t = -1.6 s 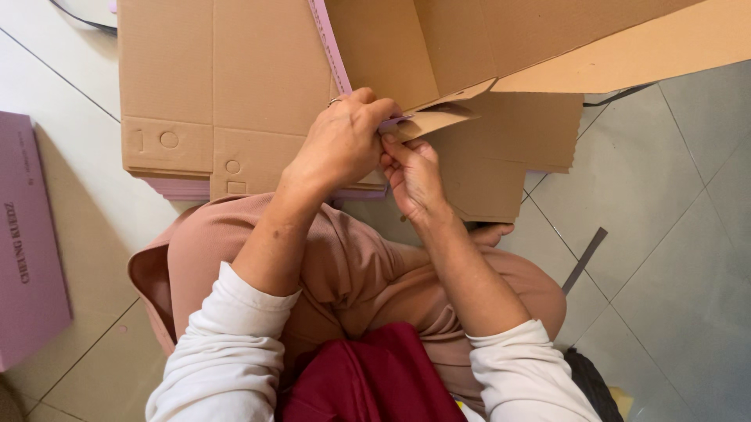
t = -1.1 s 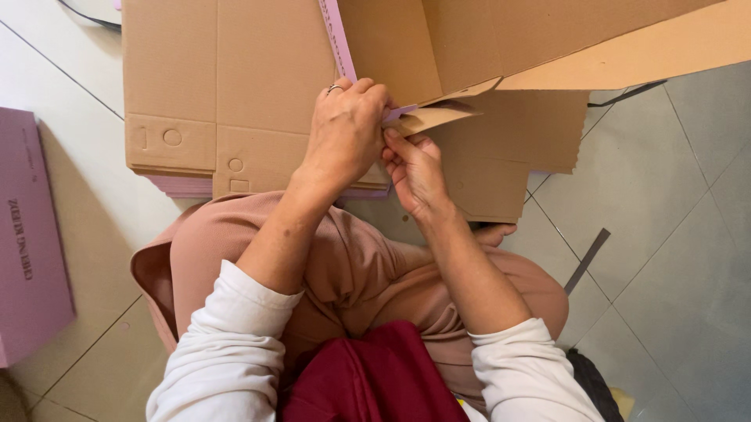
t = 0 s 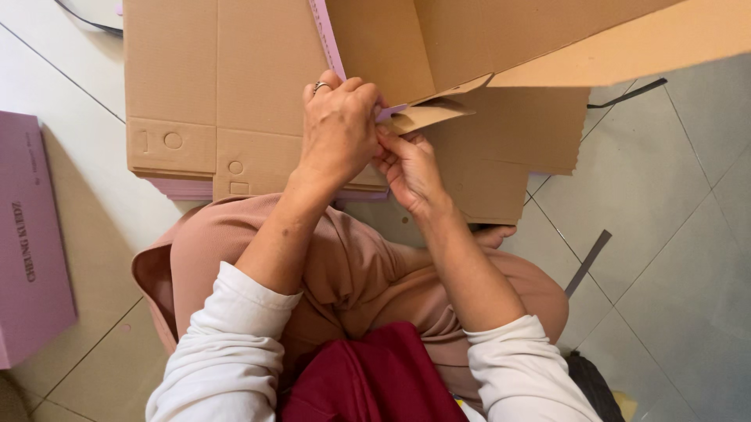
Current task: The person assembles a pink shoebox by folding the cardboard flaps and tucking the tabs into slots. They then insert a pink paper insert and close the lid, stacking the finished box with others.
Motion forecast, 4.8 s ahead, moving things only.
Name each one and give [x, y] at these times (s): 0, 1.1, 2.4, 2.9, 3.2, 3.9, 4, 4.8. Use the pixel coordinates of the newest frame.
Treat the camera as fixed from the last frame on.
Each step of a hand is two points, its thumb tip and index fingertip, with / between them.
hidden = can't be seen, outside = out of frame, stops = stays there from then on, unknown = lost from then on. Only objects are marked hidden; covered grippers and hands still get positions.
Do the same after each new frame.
pink cardboard shoebox with hinged lid: [475, 39] [471, 9] [479, 18] [481, 19] [493, 25] [505, 33] [506, 36] [453, 25]
left hand: [372, 112]/[375, 110] [364, 127]/[376, 102] [357, 122]/[374, 117] [359, 119]/[369, 114] [358, 119]/[370, 120] [361, 105]/[362, 111] [362, 106]/[362, 112] [339, 119]/[344, 123]
right hand: [385, 127]/[383, 122] [390, 101]/[385, 97] [389, 111]/[394, 104] [385, 111]/[391, 107] [387, 110]/[393, 109] [387, 118]/[383, 105] [390, 117]/[384, 103] [432, 153]/[452, 127]

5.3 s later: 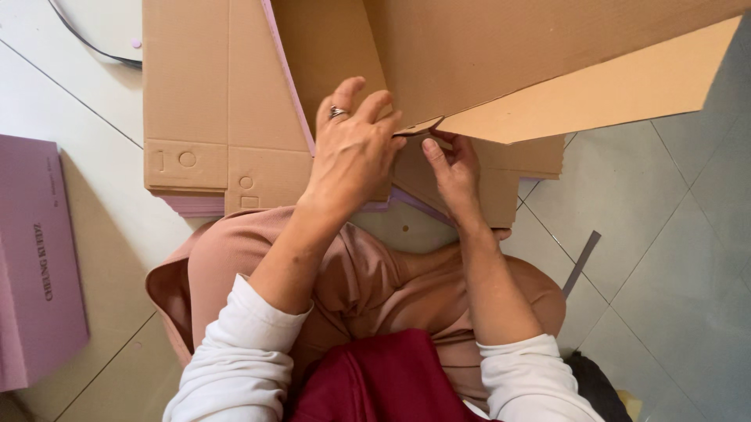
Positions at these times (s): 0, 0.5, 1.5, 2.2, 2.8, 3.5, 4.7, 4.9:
pink cardboard shoebox with hinged lid: [440, 59] [428, 68] [423, 61] [416, 61] [415, 45] [414, 45] [412, 63] [413, 64]
left hand: [394, 144]/[389, 126] [395, 148]/[395, 138] [401, 135]/[411, 118] [386, 129]/[384, 130] [392, 130]/[386, 134] [387, 131]/[385, 131] [385, 135]/[385, 137] [383, 137]/[385, 138]
right hand: [428, 142]/[434, 128] [418, 146]/[418, 137] [416, 137]/[409, 136] [403, 145]/[391, 138] [414, 149]/[399, 151] [409, 159]/[412, 153] [406, 163]/[408, 161] [406, 165]/[412, 161]

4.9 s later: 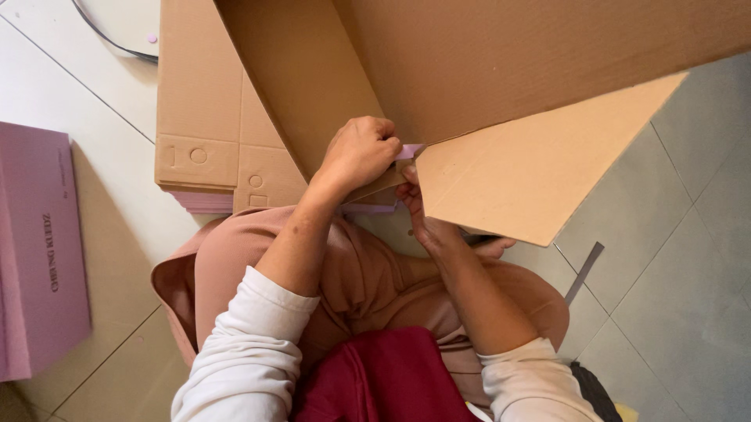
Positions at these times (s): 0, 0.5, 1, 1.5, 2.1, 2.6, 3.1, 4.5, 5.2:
pink cardboard shoebox with hinged lid: [422, 70] [421, 75] [422, 78] [420, 77] [415, 72] [416, 81] [413, 84] [399, 83] [402, 84]
left hand: [390, 142]/[392, 143] [391, 144]/[391, 149] [392, 145]/[394, 148] [398, 150]/[406, 143] [396, 143]/[415, 134] [393, 159]/[394, 158] [385, 161]/[390, 160] [388, 158]/[395, 163] [397, 150]/[400, 149]
right hand: [411, 170]/[417, 166] [411, 170]/[418, 163] [411, 169]/[417, 159] [414, 165]/[415, 160] [421, 155]/[422, 153] [411, 177]/[416, 158] [402, 203]/[399, 169] [429, 167]/[431, 155] [414, 163]/[415, 155]

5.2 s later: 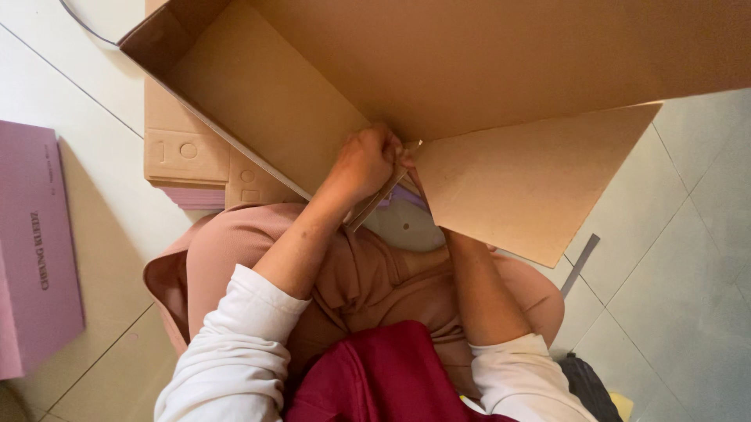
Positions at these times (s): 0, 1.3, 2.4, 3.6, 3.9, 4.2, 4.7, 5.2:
pink cardboard shoebox with hinged lid: [393, 76] [425, 68] [457, 59] [427, 58] [424, 58] [424, 58] [420, 61] [244, 113]
left hand: [389, 144]/[393, 142] [390, 155]/[390, 157] [371, 109]/[357, 44] [391, 157]/[412, 136] [397, 154]/[414, 135] [400, 151]/[412, 136] [401, 148]/[406, 139] [374, 160]/[372, 139]
right hand: [407, 157]/[408, 149] [435, 160]/[444, 148] [463, 146]/[478, 125] [452, 157]/[465, 145] [424, 154]/[430, 144] [428, 150]/[433, 143] [435, 146]/[446, 134] [408, 144]/[423, 120]

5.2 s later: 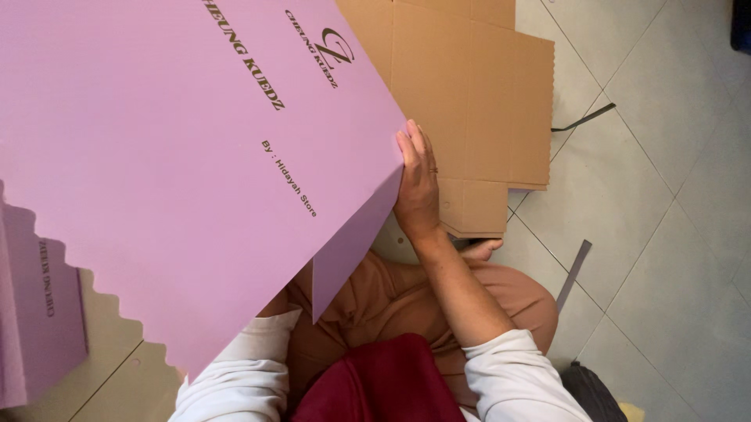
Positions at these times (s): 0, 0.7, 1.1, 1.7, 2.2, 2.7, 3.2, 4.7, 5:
pink cardboard shoebox with hinged lid: [235, 135] [270, 73] [361, 111] [400, 50] [459, 84] [453, 97] [463, 65] [372, 17] [314, 26]
left hand: [360, 174]/[357, 155] [316, 103]/[302, 82] [320, 114]/[294, 94] [353, 126]/[312, 100] [381, 144]/[371, 93] [372, 136]/[360, 93] [356, 124]/[325, 75] [350, 118]/[296, 84] [364, 130]/[285, 110]
right hand: [392, 157]/[403, 133] [401, 174]/[408, 129] [378, 149]/[400, 106] [413, 144]/[416, 125] [495, 124]/[555, 109] [518, 140]/[503, 146] [528, 143]/[524, 119] [462, 143]/[465, 112] [381, 180]/[431, 110]

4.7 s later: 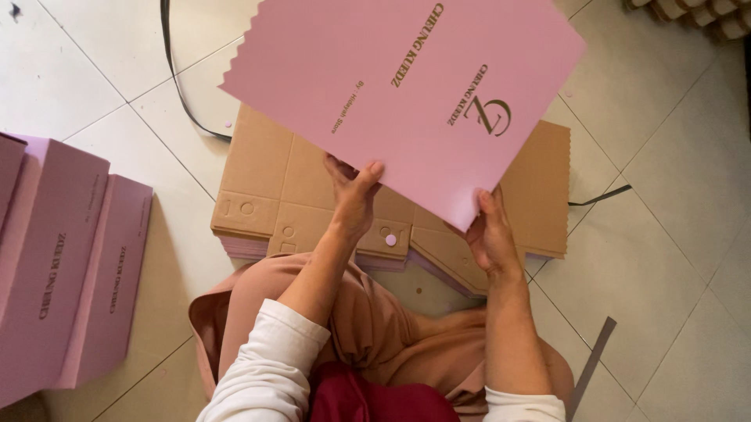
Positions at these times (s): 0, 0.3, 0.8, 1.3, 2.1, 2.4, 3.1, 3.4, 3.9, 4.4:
pink cardboard shoebox with hinged lid: [411, 88] [364, 91] [466, 119] [443, 133] [438, 134] [456, 156] [437, 166] [440, 165] [436, 162] [451, 172]
left hand: [382, 163]/[341, 134] [393, 175]/[329, 154] [441, 210]/[385, 180] [445, 237]/[468, 221] [441, 244]/[468, 204] [459, 247]/[466, 198] [455, 254]/[429, 258] [453, 252]/[441, 248] [430, 218]/[431, 202] [315, 97]/[256, 40]
right hand: [480, 196]/[485, 172] [403, 221]/[454, 165] [432, 240]/[434, 204] [478, 214]/[490, 199] [450, 248]/[561, 187] [483, 254]/[608, 198] [576, 219]/[618, 200] [570, 208]/[562, 200] [558, 216]/[546, 211] [595, 246]/[593, 254]

